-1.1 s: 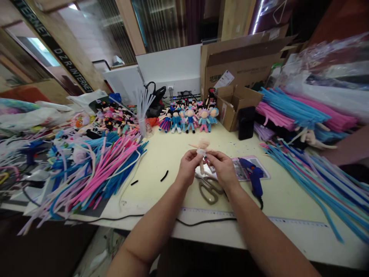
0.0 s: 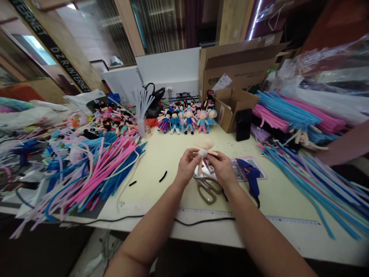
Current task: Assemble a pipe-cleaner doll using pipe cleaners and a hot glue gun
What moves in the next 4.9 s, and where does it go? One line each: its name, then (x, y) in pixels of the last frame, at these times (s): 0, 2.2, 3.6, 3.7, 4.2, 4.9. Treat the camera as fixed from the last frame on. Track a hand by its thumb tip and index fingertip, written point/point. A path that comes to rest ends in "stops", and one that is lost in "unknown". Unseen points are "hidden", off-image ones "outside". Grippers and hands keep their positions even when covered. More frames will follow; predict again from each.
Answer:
peach pipe-cleaner doll with white top: (202, 153) (196, 148) (204, 153) (197, 149) (194, 148) (194, 148)
blue hot glue gun: (251, 172) (251, 172) (251, 172) (251, 172) (251, 172) (219, 158)
left hand: (203, 157)/(199, 152) (197, 152)/(195, 146) (201, 156)/(200, 152) (197, 152)/(194, 149) stops
right hand: (206, 155)/(206, 154) (204, 187)/(203, 182) (205, 158)/(207, 158) (219, 172)/(220, 168) (243, 175)/(250, 170) (209, 162)/(214, 163)

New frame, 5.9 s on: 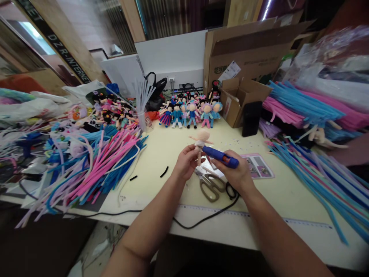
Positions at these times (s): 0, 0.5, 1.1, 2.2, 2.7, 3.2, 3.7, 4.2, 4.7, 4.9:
peach pipe-cleaner doll with white top: (200, 144) (200, 144) (200, 143) (198, 142) (198, 142) (198, 142) (201, 144) (206, 147) stops
blue hot glue gun: (223, 158) (223, 158) (224, 158) (225, 157) (226, 157) (227, 157) (249, 167) (253, 170) stops
right hand: (212, 160)/(221, 164) (213, 159)/(223, 165) (214, 159)/(225, 165) (216, 159)/(227, 165) (216, 159)/(227, 165) (218, 158)/(229, 165) (243, 168)/(250, 165) (205, 156)/(208, 158) (210, 152)/(210, 156) (210, 151)/(212, 154)

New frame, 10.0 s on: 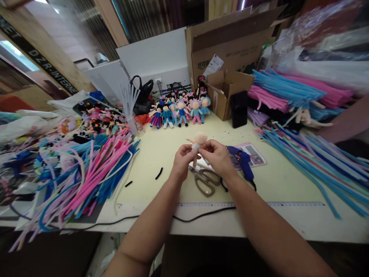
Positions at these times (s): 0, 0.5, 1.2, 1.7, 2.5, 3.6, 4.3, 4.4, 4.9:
peach pipe-cleaner doll with white top: (196, 146) (196, 146) (195, 146) (193, 144) (201, 140) stops
left hand: (198, 151)/(193, 149) (195, 147)/(193, 150) (182, 141)/(194, 148) (177, 141)/(192, 146) (178, 142)/(177, 142) (192, 153)/(192, 154) (194, 157)/(192, 159) (193, 155)/(192, 158) (193, 155)/(188, 157)
right hand: (199, 150)/(202, 151) (198, 149)/(202, 151) (200, 144)/(206, 150) (192, 153)/(195, 154) (198, 145)/(201, 151) stops

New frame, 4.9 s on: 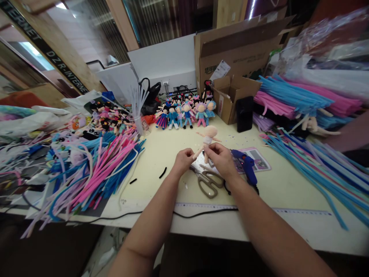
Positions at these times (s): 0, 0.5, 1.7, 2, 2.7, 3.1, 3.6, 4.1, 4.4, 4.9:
peach pipe-cleaner doll with white top: (208, 141) (208, 141) (208, 141) (208, 141) (191, 141) (147, 132) (160, 132) (179, 137) stops
left hand: (197, 156)/(192, 158) (198, 157)/(199, 153) (196, 158)/(199, 151) (197, 151)/(196, 150) (194, 146)/(196, 147) (159, 135)/(165, 136) (165, 137)/(170, 136) (181, 142)/(186, 141) stops
right hand: (205, 147)/(207, 152) (205, 146)/(207, 152) (205, 146)/(207, 152) (204, 147)/(206, 152) (199, 158)/(199, 147) (197, 156)/(195, 158) (197, 149)/(197, 146) (197, 154)/(198, 156) (200, 152)/(198, 151) (200, 155)/(195, 145)

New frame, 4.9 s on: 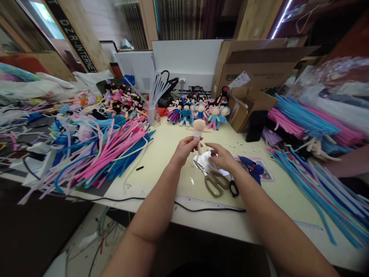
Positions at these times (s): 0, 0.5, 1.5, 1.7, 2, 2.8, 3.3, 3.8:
peach pipe-cleaner doll with white top: (198, 134) (210, 143) (215, 146) (214, 147) (214, 147) (213, 148) stops
left hand: (199, 138)/(202, 139) (213, 148)/(209, 155) (218, 151)/(214, 151) (217, 149)/(212, 150) (217, 150)/(212, 148) (214, 150)/(210, 150) stops
right hand: (211, 155)/(206, 144) (213, 147)/(211, 146) (216, 149)/(216, 150) (215, 149)/(215, 151) (215, 150)/(216, 151) (215, 150)/(215, 150) (214, 151)/(215, 151) (218, 149)/(216, 147)

